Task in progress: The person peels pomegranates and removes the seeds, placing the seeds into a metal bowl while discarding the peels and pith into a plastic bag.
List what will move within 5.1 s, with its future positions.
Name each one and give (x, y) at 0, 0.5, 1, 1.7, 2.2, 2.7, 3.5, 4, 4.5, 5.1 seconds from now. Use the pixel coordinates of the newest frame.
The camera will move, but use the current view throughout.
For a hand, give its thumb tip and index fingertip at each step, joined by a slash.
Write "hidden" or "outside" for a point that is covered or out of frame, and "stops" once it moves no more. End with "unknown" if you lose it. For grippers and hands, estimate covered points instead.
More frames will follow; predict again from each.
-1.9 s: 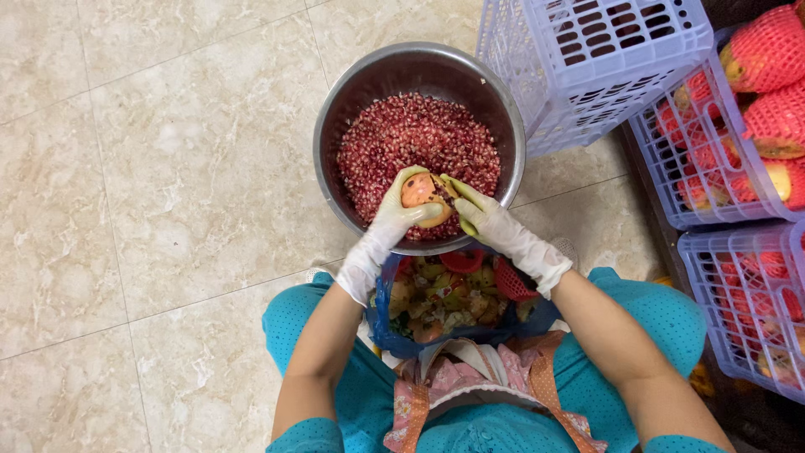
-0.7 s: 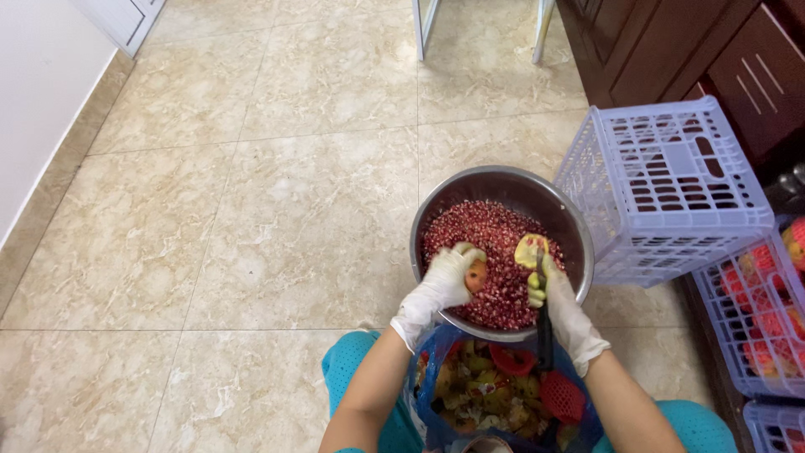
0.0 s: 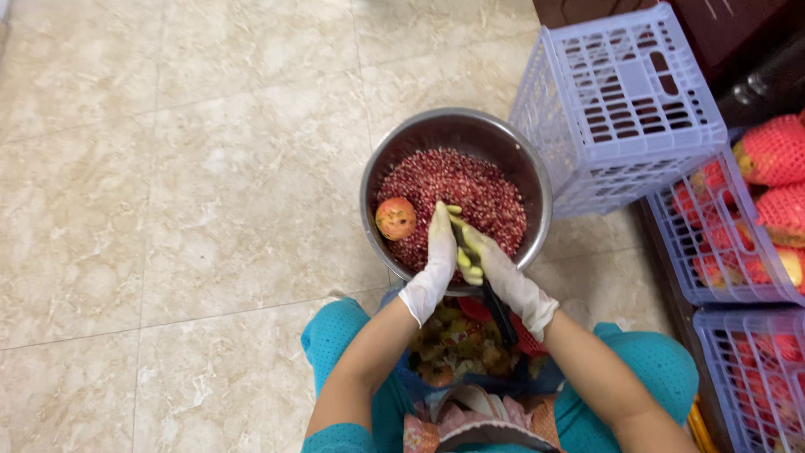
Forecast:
pomegranate: (396, 218) (396, 218) (397, 207) (452, 218) (455, 212) (452, 222) (456, 216) (450, 220) (454, 211) (454, 210)
black-handled knife: (485, 287) (503, 268) (505, 278) (507, 292) (479, 246) hidden hidden hidden (506, 289) (508, 286)
left hand: (439, 208)/(456, 214) (455, 213)/(455, 202) (418, 213)/(378, 188) (445, 208)/(441, 199) (465, 214)/(447, 189) (438, 201)/(456, 208) (455, 214)/(448, 193) (433, 204)/(444, 205) (452, 217)/(436, 196) (446, 217)/(440, 186)
right hand: (470, 231)/(449, 224) (508, 209)/(493, 240) (450, 310)/(433, 295) (485, 246)/(471, 222) (478, 247)/(472, 225) (478, 251)/(474, 225) (476, 246)/(478, 217) (481, 253)/(480, 219) (482, 244)/(468, 222) (486, 241)/(471, 218)

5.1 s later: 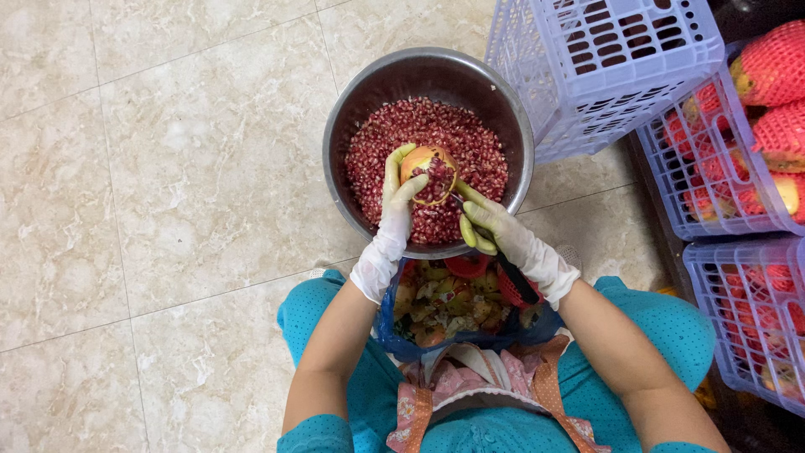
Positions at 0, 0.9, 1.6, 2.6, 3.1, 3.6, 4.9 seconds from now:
black-handled knife: (494, 250) (493, 262) hidden hidden (489, 258) hidden (467, 235)
left hand: (422, 182)/(413, 147) (438, 178)/(414, 157) (403, 159)/(418, 158) (407, 165)/(433, 171) (419, 168)/(413, 151) (416, 167)/(429, 164) (408, 166)/(413, 164)
right hand: (467, 204)/(451, 179) (455, 213)/(451, 185) (469, 207)/(467, 171) (460, 215)/(455, 179) (460, 210)/(449, 182) (455, 220)/(460, 174) (439, 172)/(439, 173)

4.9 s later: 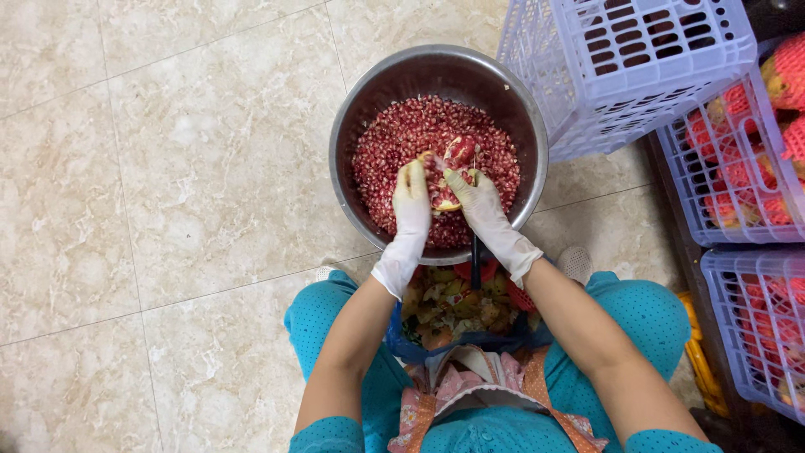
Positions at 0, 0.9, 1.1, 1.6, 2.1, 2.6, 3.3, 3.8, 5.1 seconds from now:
pomegranate: (447, 175) (454, 159) (436, 161) (421, 157) (416, 149) (423, 146) (424, 146) (434, 143) (429, 152)
black-handled knife: (475, 237) (496, 218) (489, 216) (468, 212) (446, 208) (447, 222) (455, 178) (466, 190) (465, 161)
left hand: (416, 165)/(421, 163) (433, 177)/(429, 180) (415, 160)/(437, 175) (403, 159)/(416, 156) (403, 162)/(417, 155) (415, 162)/(434, 156) (422, 165)/(434, 156) (425, 155)/(434, 152) (421, 158)/(436, 154)
right hand: (447, 172)/(447, 172) (464, 155)/(473, 157) (437, 186)/(459, 165) (451, 161)/(456, 144) (456, 253)/(438, 215) (450, 236)/(447, 222) (465, 212)/(464, 199) (470, 212)/(464, 209) (478, 204)/(472, 198)

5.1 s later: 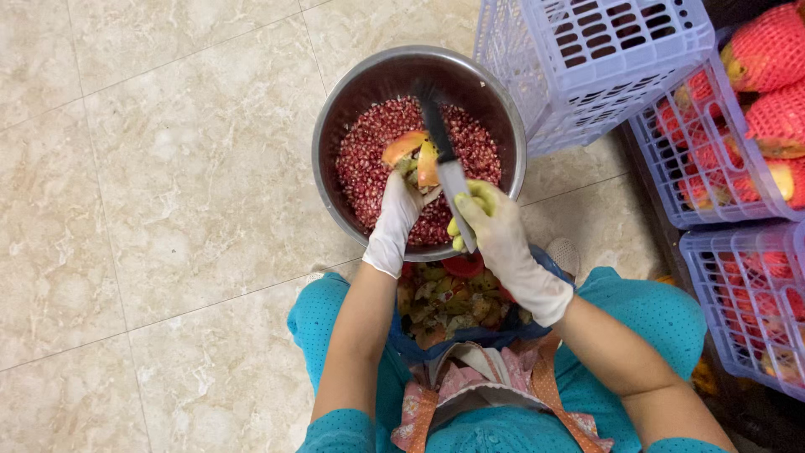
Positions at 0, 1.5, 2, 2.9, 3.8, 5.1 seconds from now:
black-handled knife: (448, 162) (462, 176) (458, 182) (467, 162) (458, 200) (452, 194)
left hand: (406, 162)/(420, 158) (413, 163)/(423, 157) (409, 161)/(421, 151) (412, 154)/(419, 152) (409, 170)/(415, 153) (426, 163)/(430, 154)
right hand: (463, 203)/(456, 198) (458, 220)/(452, 214) (458, 226)/(453, 223) (469, 206)/(466, 203) (457, 212)/(446, 217) (463, 221)/(459, 223)

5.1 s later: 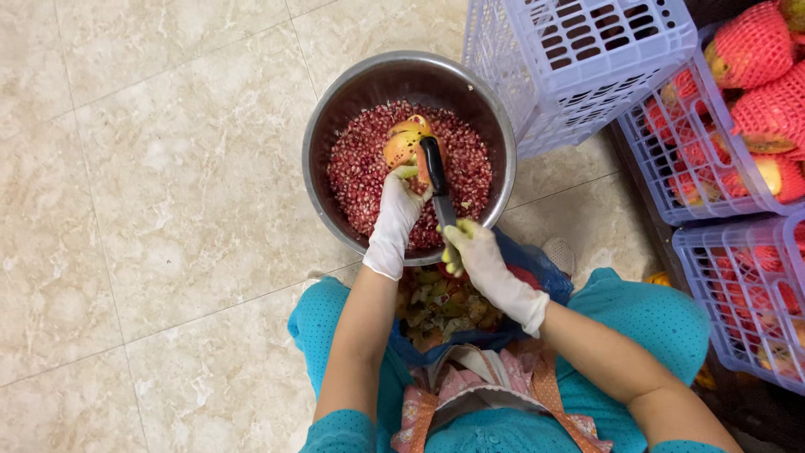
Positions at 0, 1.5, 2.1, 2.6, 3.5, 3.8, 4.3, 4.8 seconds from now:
pomegranate: (410, 146) (392, 153) (393, 147) (394, 154) (404, 152) (404, 153) (406, 162) (406, 169)
black-handled knife: (441, 196) (458, 171) (466, 171) (431, 184) (456, 164) (464, 159) (450, 164) (439, 183)
left hand: (415, 165)/(419, 156) (382, 162)/(393, 152) (385, 156)/(405, 148) (383, 161)/(404, 153) (396, 159)/(406, 152) (393, 156)/(407, 149) (404, 153)/(407, 149) (396, 157)/(400, 145)
right hand: (454, 223)/(450, 224) (446, 224)/(441, 221) (448, 222)/(440, 217) (445, 218)/(442, 223) (457, 216)/(447, 219) (457, 214)/(446, 219) (463, 202)/(454, 204) (462, 205)/(452, 215)

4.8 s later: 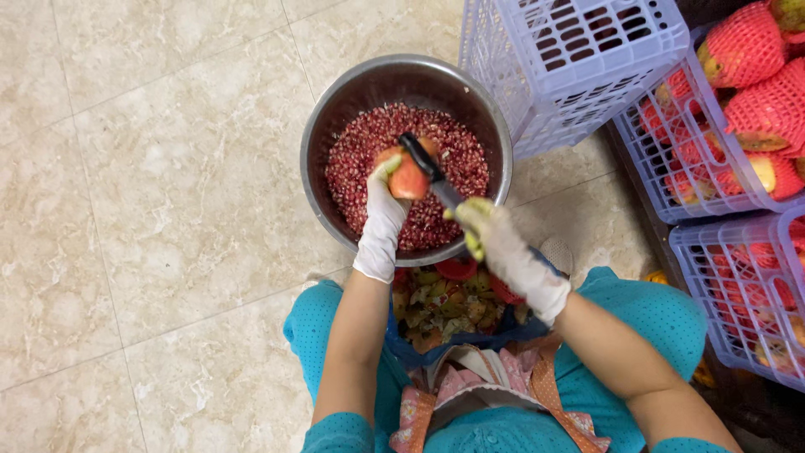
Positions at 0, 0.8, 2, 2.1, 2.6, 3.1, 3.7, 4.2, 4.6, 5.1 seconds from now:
pomegranate: (405, 169) (404, 158) (404, 152) (404, 145) (400, 148) (410, 161) (402, 168) (413, 183) (409, 185) (399, 193)
black-handled knife: (439, 182) (428, 199) (436, 193) (459, 160) (443, 179) (469, 168) (438, 192) (552, 159) (516, 214) (514, 215)
left hand: (396, 157)/(400, 144) (396, 162)/(411, 153) (401, 166)/(408, 158) (401, 165)/(407, 158) (415, 181)/(416, 158) (394, 167)/(394, 121) (386, 161)/(372, 117) (401, 180)/(420, 173) (401, 181)/(407, 176) (418, 198)/(419, 185)
right hand: (462, 205)/(451, 215) (440, 225)/(437, 231) (451, 222)/(443, 229) (461, 216)/(448, 218) (463, 205)/(453, 212) (493, 187)/(479, 196) (465, 210)/(449, 219) (490, 198)/(494, 188) (460, 202)/(469, 196) (458, 215)/(460, 211)

